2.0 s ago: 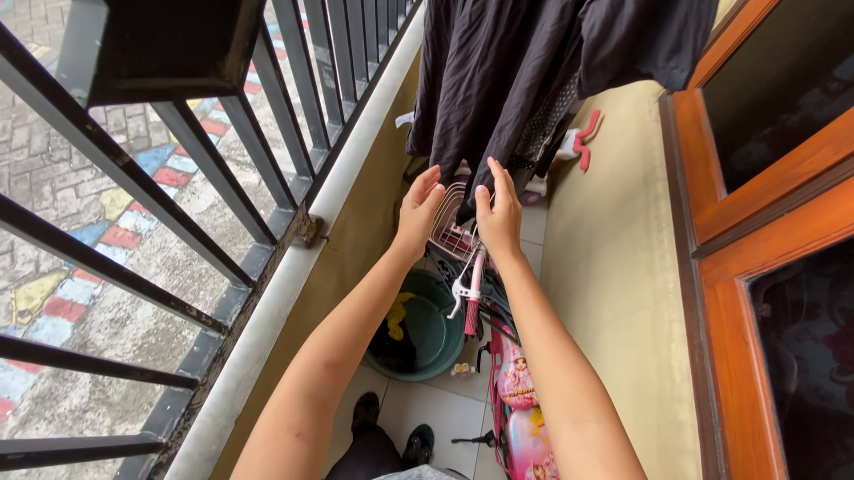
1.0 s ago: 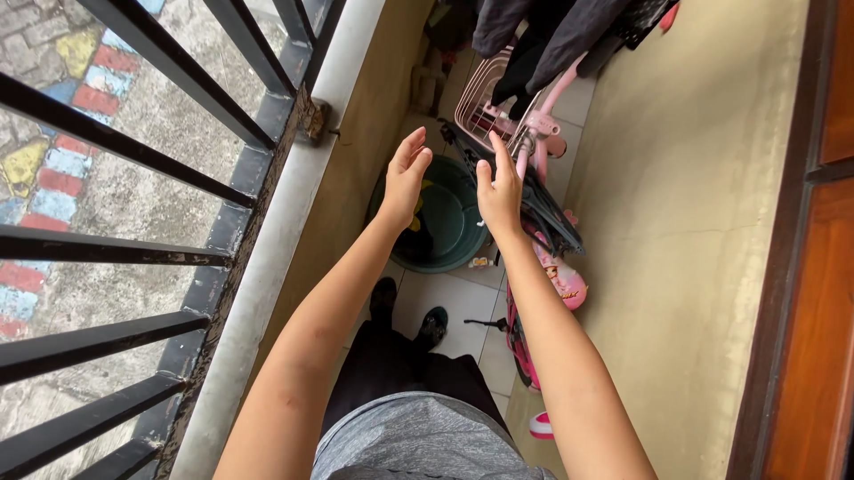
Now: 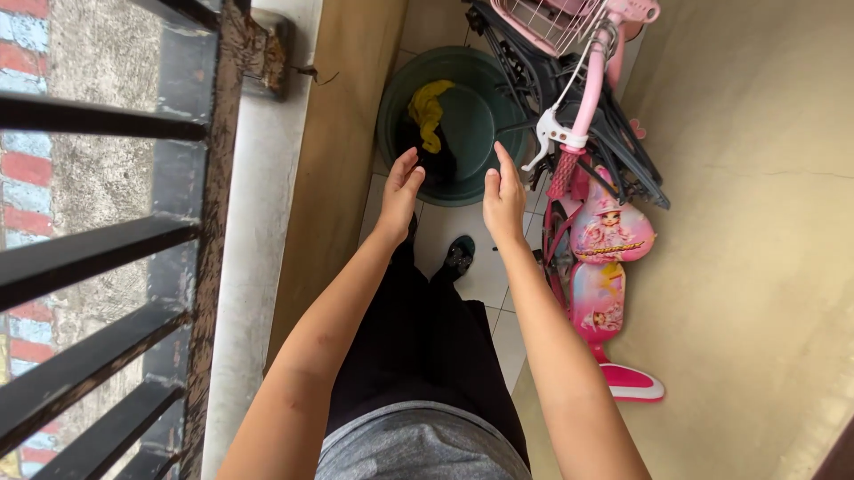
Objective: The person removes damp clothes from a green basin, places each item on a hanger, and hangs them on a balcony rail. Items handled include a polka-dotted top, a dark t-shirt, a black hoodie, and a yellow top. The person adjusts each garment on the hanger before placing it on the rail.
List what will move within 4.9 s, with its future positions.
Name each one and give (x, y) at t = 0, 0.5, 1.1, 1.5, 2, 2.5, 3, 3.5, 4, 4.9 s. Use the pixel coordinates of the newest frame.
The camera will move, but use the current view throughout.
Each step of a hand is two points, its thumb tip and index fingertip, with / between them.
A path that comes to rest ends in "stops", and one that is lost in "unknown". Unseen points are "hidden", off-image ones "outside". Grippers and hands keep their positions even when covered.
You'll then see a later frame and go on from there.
black drawstring shorts: (430, 153) (430, 153) (430, 153) (430, 153) (430, 153) (425, 163) (430, 158) (439, 153) (438, 150) (450, 172)
left hand: (422, 167)/(417, 148) (420, 169)/(414, 154) (421, 163)/(413, 152) (421, 156)/(414, 147) (423, 146)/(421, 138) (422, 157)/(419, 150) (434, 167)/(434, 159) (445, 169)/(443, 163) (444, 173)/(441, 169) (455, 180)/(459, 181)
right hand: (494, 173)/(495, 143) (475, 182)/(474, 159) (460, 170)/(464, 152) (452, 165)/(458, 149) (446, 164)/(456, 152) (434, 166)/(445, 166) (445, 165)/(444, 168) (447, 170)/(444, 172) (439, 180)/(439, 168) (465, 179)/(464, 169)

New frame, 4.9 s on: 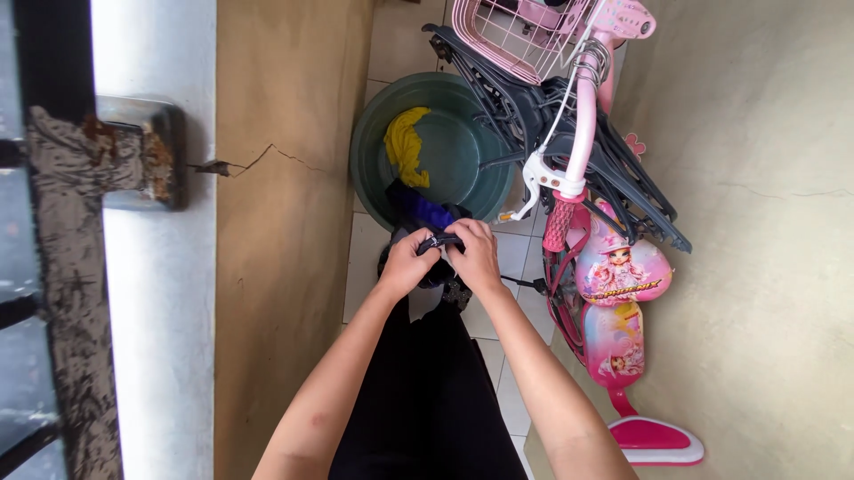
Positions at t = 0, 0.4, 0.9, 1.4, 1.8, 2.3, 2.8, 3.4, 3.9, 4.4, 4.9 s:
black drawstring shorts: (430, 229) (443, 253) (452, 274) (464, 278) (477, 318) (449, 360) (500, 369) (449, 379) (498, 388) (526, 296) (545, 222)
left hand: (434, 252)/(438, 253) (427, 261)/(429, 252) (376, 260)/(379, 239) (359, 247)/(330, 211) (374, 251)/(351, 204) (194, 210)/(169, 161) (281, 281)/(302, 247) (424, 358)/(422, 346) (485, 354)/(476, 365) (519, 275)/(498, 292) (528, 213)/(513, 232)
right hand: (447, 244)/(444, 234) (461, 245)/(457, 240) (495, 244)/(501, 230) (547, 267)/(570, 219) (638, 319)/(675, 251) (823, 342)/(822, 295) (789, 352)/(785, 301) (591, 352)/(598, 313) (616, 337)/(598, 318) (645, 267)/(637, 255) (635, 196)/(642, 174)

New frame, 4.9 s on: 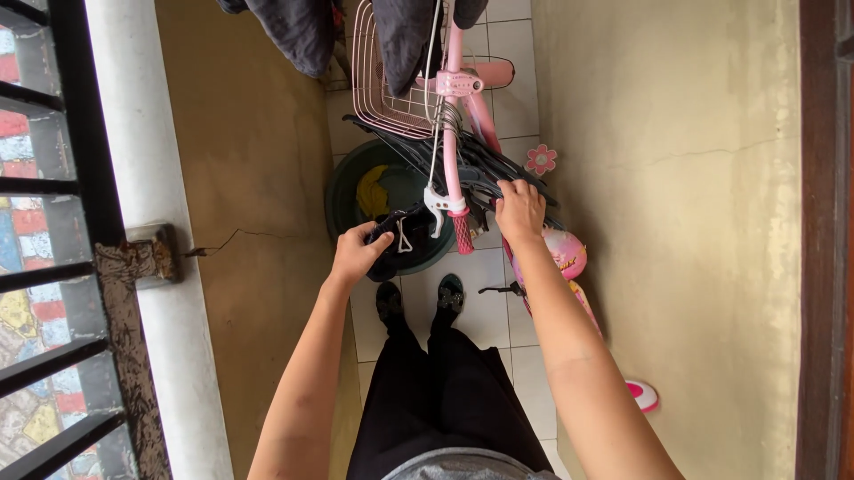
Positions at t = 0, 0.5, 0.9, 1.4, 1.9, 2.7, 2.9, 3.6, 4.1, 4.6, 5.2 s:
black drawstring shorts: (399, 237) (395, 224) (398, 233) (399, 235) (391, 242) (344, 284) (334, 288) (291, 313) (280, 339) (300, 363) (304, 329)
dark gray plastic hanger: (483, 183) (481, 173) (487, 175) (484, 168) (506, 187) (565, 189) (557, 191) (502, 200) (405, 242) (378, 236) (377, 227)
left hand: (388, 235)/(382, 248) (388, 226)/(382, 238) (388, 231)/(383, 243) (388, 233)/(385, 244) (377, 243)/(375, 251) (329, 279)/(331, 274) (320, 277)/(324, 261) (266, 281)/(273, 244) (283, 297)/(286, 254) (318, 300)/(318, 256) (297, 311)/(314, 275)
right hand: (500, 202)/(500, 185) (513, 199)/(509, 188) (512, 201)/(516, 185) (526, 188)/(521, 177) (537, 210)/(546, 214) (590, 236)/(597, 255) (584, 237)/(593, 264) (539, 229)/(548, 236) (436, 254)/(475, 256) (427, 246)/(448, 225) (375, 263)/(381, 245)

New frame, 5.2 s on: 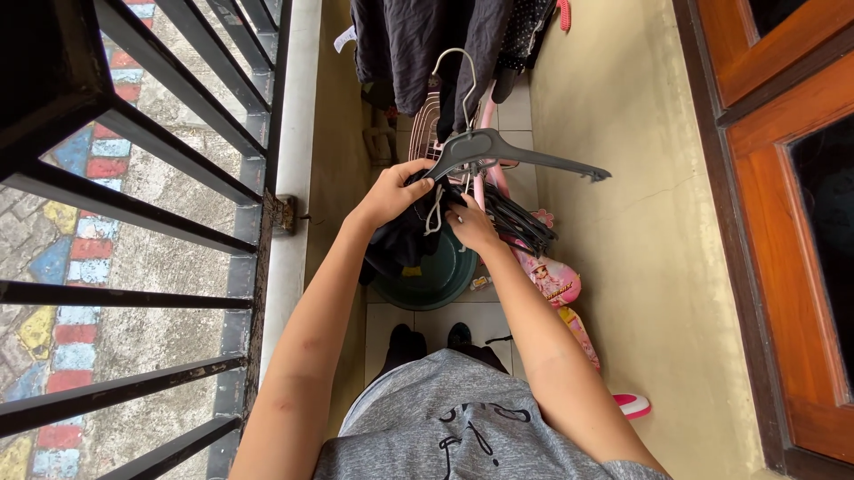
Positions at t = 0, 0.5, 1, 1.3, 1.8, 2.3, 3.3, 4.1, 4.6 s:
black drawstring shorts: (404, 236) (420, 232) (430, 228) (432, 228) (436, 223) (431, 231) (409, 255) (373, 248) (377, 236)
dark gray plastic hanger: (475, 145) (445, 153) (436, 166) (437, 171) (442, 166) (433, 171) (377, 207) (357, 229) (361, 230)
left hand: (429, 185)/(440, 168) (401, 189)/(405, 179) (388, 199)/(391, 189) (385, 201)/(389, 190) (397, 191)/(402, 182) (396, 193)/(396, 163) (377, 227)/(375, 237) (359, 241)/(363, 248) (364, 244)/(366, 249)
right hand: (445, 213)/(446, 210) (506, 205)/(492, 189) (542, 189)/(528, 183) (554, 181)/(531, 175) (510, 172)/(505, 165) (489, 182)/(501, 176) (452, 195)/(449, 179) (436, 230)/(430, 215) (429, 237)/(427, 222)

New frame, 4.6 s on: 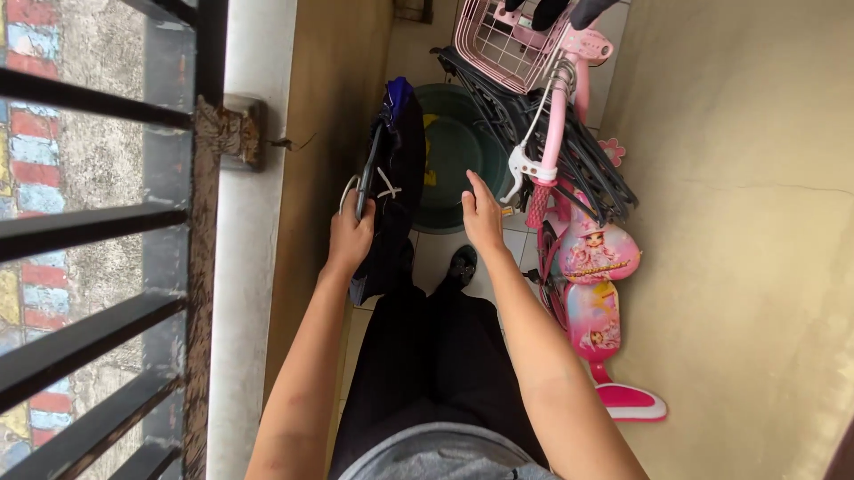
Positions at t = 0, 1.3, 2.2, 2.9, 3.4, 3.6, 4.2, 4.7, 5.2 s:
black drawstring shorts: (391, 193) (398, 129) (394, 127) (392, 129) (393, 134) (394, 135) (405, 166) (405, 163) (411, 260)
yellow garment: (430, 157) (430, 157) (429, 156) (431, 162) (435, 169) (437, 171) (443, 180) (455, 176) (462, 172)
dark gray plastic hanger: (367, 180) (385, 148) (388, 140) (390, 143) (394, 142) (395, 141) (398, 147) (402, 143) (429, 135)
left hand: (369, 204)/(372, 210) (386, 159)/(385, 157) (388, 149)/(388, 145) (393, 156)/(389, 147) (396, 161)/(386, 142) (397, 161)/(389, 146) (401, 168)/(387, 160) (411, 185)/(424, 171) (450, 213)/(442, 192)
right hand: (466, 194)/(467, 170) (436, 163)/(437, 152) (421, 147)/(419, 144) (426, 155)/(426, 146) (437, 162)/(435, 151) (440, 166)/(438, 154) (451, 178)/(446, 161) (465, 193)/(458, 170) (454, 199)/(442, 173)

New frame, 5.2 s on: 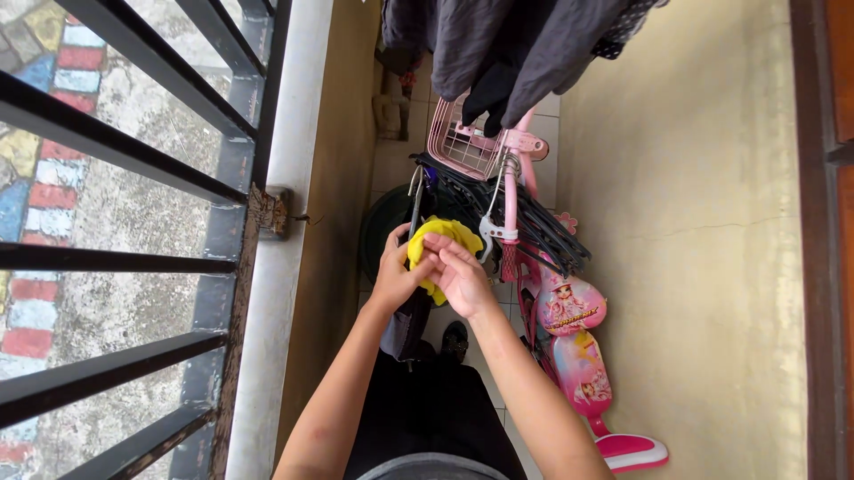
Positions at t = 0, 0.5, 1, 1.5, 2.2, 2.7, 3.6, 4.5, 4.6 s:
black drawstring shorts: (410, 300) (396, 313) (400, 311) (414, 321) (439, 324) (443, 337) (433, 328) (416, 334) (419, 335)
yellow garment: (443, 247) (433, 241) (446, 216) (498, 219) (564, 222) (552, 273) (514, 199) (474, 220) (479, 224)
dark gray plastic hanger: (416, 207) (414, 186) (443, 146) (447, 160) (503, 183) (515, 208) (431, 164) (421, 167) (426, 169)
left hand: (436, 259)/(429, 247) (408, 224)/(420, 219) (434, 191)/(440, 186) (445, 208)/(446, 217) (470, 242)/(502, 248) (481, 262)/(504, 261) (413, 232)/(442, 217) (410, 235)/(432, 228) (414, 238)/(438, 231)
right hand: (438, 250)/(428, 232) (515, 218)/(508, 208) (458, 248)/(469, 206) (655, 140)/(634, 145) (551, 154)/(583, 71) (535, 134)/(537, 104) (575, 187)/(581, 171) (494, 225)/(488, 218) (487, 215)/(483, 207)

